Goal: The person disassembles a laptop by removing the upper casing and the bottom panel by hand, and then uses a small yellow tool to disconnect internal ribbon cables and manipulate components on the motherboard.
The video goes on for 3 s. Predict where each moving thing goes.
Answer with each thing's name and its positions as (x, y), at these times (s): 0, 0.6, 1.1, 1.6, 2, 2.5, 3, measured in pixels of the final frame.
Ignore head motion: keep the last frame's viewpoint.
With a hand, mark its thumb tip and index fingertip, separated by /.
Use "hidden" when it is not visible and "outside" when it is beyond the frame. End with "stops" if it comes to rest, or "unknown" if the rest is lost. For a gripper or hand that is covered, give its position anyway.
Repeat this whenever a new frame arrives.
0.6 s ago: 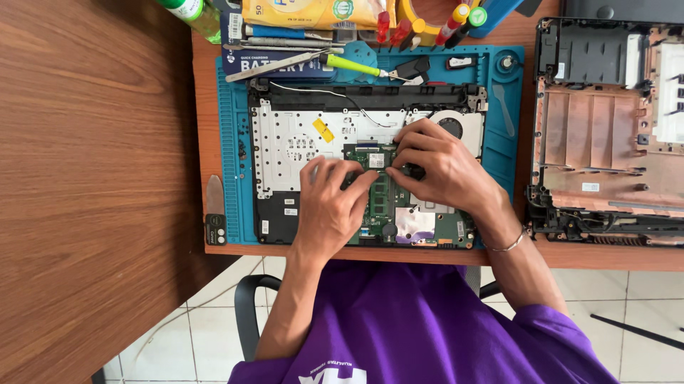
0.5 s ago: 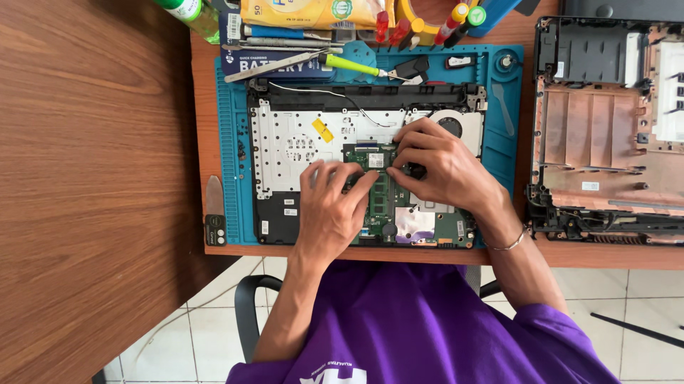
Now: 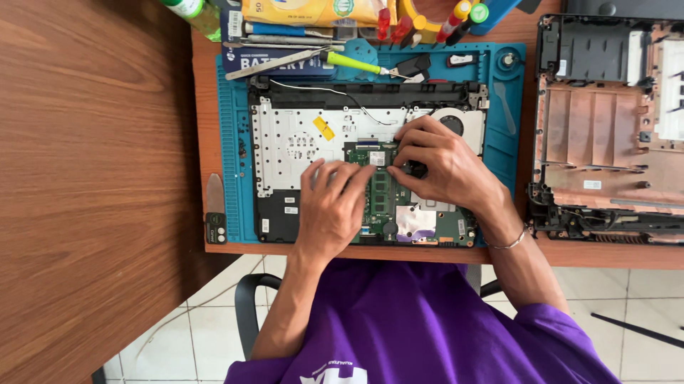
left hand: (361, 188)/(371, 167) (362, 194)/(378, 167) (365, 206)/(370, 199) (377, 226)/(375, 219) (377, 232)/(375, 225) (378, 205)/(367, 204) (375, 202)/(369, 207)
right hand: (393, 171)/(403, 164) (393, 171)/(403, 166) (383, 170)/(402, 167) (382, 171)/(402, 169) (382, 168)/(402, 166) (395, 207)/(391, 164) (398, 206)/(394, 167)

